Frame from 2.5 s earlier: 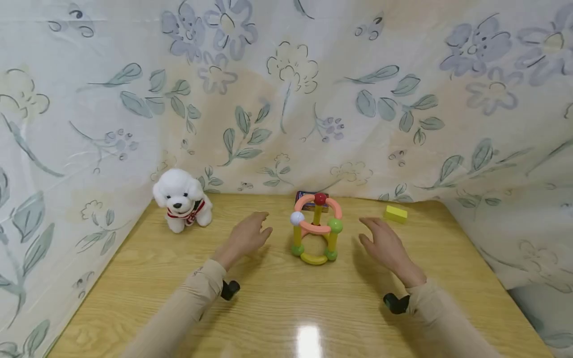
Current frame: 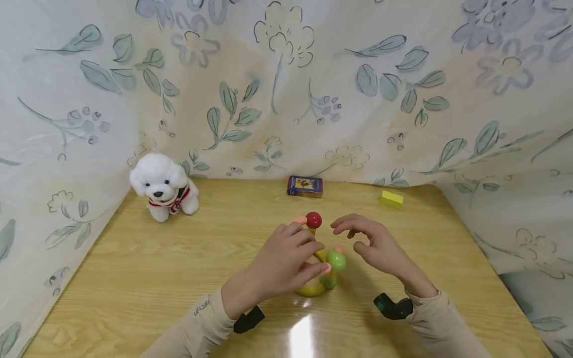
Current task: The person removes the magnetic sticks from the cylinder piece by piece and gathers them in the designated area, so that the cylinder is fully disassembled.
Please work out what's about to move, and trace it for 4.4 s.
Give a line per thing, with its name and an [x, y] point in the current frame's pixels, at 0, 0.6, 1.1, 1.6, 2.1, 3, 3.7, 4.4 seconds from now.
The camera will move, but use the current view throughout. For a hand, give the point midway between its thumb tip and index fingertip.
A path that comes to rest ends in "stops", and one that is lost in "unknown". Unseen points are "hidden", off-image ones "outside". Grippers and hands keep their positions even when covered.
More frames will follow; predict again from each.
magnetic stick-and-ball cylinder frame: [315, 261] [315, 255] [310, 245] [307, 245] [300, 244] [306, 244] [303, 250] [304, 250]
pink curved magnetic stick: [338, 249] [339, 253] [320, 260] [321, 255] [380, 260] [384, 257] stops
pink curved magnetic stick: [301, 221] [301, 221] [309, 203] [307, 203] [307, 203] [312, 204] stops
pink curved magnetic stick: [311, 269] [311, 269] [311, 269] [311, 269] [311, 269] [285, 232] stops
red magnetic ball: [313, 220] [313, 220] [330, 214] [328, 215] [328, 215] [331, 219] [333, 225] [333, 225]
yellow straight magnetic stick: [312, 232] [312, 232] [326, 230] [322, 231] [322, 231] [327, 234] [327, 241] [327, 241]
left hand: [326, 258] [326, 263] [309, 249] [311, 250] [282, 226] [291, 233] [296, 212] [297, 213]
right hand: [347, 237] [335, 256] [317, 257] [324, 253] [376, 245] [326, 240] [303, 206] [301, 207]

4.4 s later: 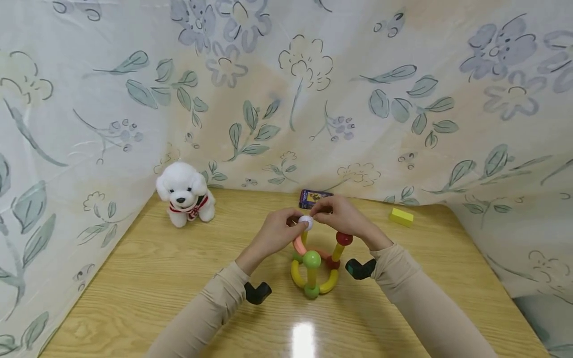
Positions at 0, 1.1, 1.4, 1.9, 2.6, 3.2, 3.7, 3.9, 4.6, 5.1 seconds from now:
magnetic stick-and-ball cylinder frame: [316, 259] [316, 258] [318, 258] [318, 254] [308, 251] stops
pink curved magnetic stick: [324, 219] [331, 225] [330, 224] [338, 226] [347, 249] [344, 247] [344, 247] [344, 247] [342, 245] [376, 264]
pink curved magnetic stick: [299, 245] [299, 245] [297, 238] [297, 231] [300, 213] stops
red magnetic ball: [345, 238] [345, 238] [345, 233] [346, 234] [332, 247] [330, 249] [328, 246] stops
yellow straight magnetic stick: [338, 252] [338, 252] [338, 248] [339, 250] [325, 263] stops
left hand: [310, 223] [290, 230] [311, 274] [309, 277] [290, 255] [282, 237] [335, 249] [333, 248] [331, 247] [328, 247]
right hand: [315, 217] [349, 217] [346, 248] [338, 259] [322, 272] [322, 272] [323, 269] [345, 261] [336, 246] [373, 244]

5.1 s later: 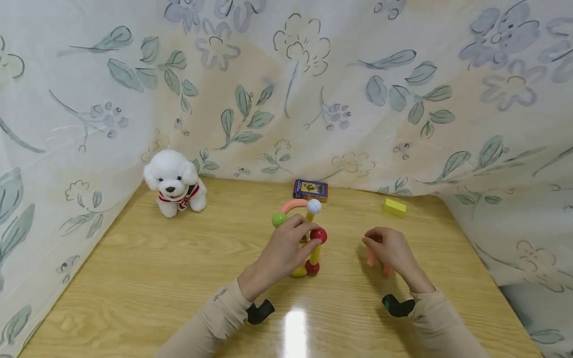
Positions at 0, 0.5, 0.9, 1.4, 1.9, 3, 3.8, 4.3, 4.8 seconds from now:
pink curved magnetic stick: [387, 266] [397, 261] stops
pink curved magnetic stick: [371, 256] [385, 260] stops
red magnetic ball: [319, 236] [319, 236] [320, 236] [319, 235] [319, 235] [322, 232] [353, 218] [351, 213] [343, 216]
left hand: [323, 239] [323, 237] [323, 236] [313, 234] [303, 253] [285, 238] stops
right hand: [368, 236] [394, 249] [386, 238] [339, 241] [322, 233] [318, 236] [357, 221] [356, 216] [308, 255]

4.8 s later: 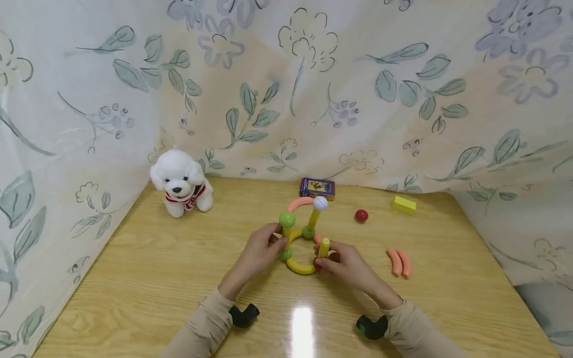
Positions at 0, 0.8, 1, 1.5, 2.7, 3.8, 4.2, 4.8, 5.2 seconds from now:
magnetic stick-and-ball cylinder frame: [304, 240] [302, 241] [302, 241] [302, 241] [308, 248] [314, 262] stops
pink curved magnetic stick: [300, 202] [300, 202] [300, 202] [300, 202] [309, 208] [318, 219] [318, 220] [320, 221] [323, 222]
red magnetic ball: [361, 216] [361, 216] [361, 216] [361, 216] [361, 216] [361, 216] [361, 216] [361, 216] [373, 296]
yellow straight magnetic stick: [323, 249] [357, 231] [365, 227] [411, 238] [417, 239] stops
left hand: [289, 238] [289, 238] [289, 237] [290, 238] [293, 241] [299, 245] [291, 239] [307, 209] [316, 213]

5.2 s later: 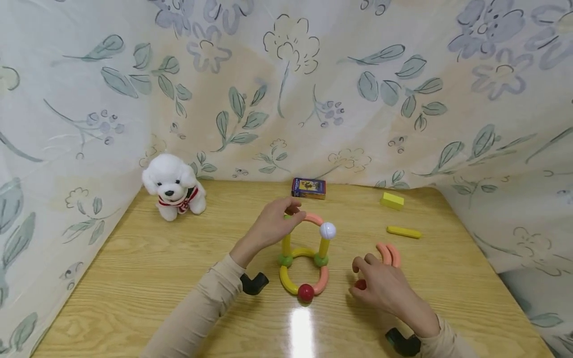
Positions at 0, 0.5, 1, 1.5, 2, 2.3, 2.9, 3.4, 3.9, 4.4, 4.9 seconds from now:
pink curved magnetic stick: [312, 218] [312, 217] [311, 218] [310, 218] [311, 219] [305, 219] [300, 234] stops
red magnetic ball: [361, 285] [360, 282] [346, 242] [337, 213] [334, 203] stops
left hand: [306, 210] [308, 216] [306, 218] [307, 216] [312, 218] [310, 220] [306, 229] [292, 207] [289, 247] [291, 255] [296, 265]
right hand: [360, 281] [362, 284] [345, 243] [337, 213] [323, 232] [328, 230] [326, 227] [339, 225] [313, 290] [309, 300] [328, 278]

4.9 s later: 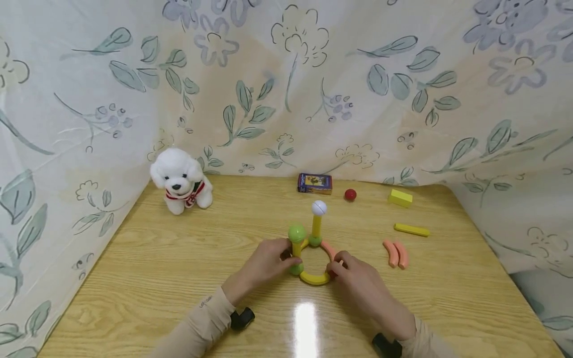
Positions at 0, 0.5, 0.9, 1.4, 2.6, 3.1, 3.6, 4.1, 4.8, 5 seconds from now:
pink curved magnetic stick: [304, 233] [304, 235] [304, 237] [302, 241] [260, 236] [235, 240] [234, 242] stops
left hand: [301, 261] [314, 265] [316, 261] [306, 261] [263, 241] [236, 241] [278, 222] [309, 225] [304, 242] [303, 246]
right hand: [334, 275] [339, 258] [327, 249] [314, 243] [316, 245] [316, 243] [331, 240] [341, 262] [343, 241] [348, 236]

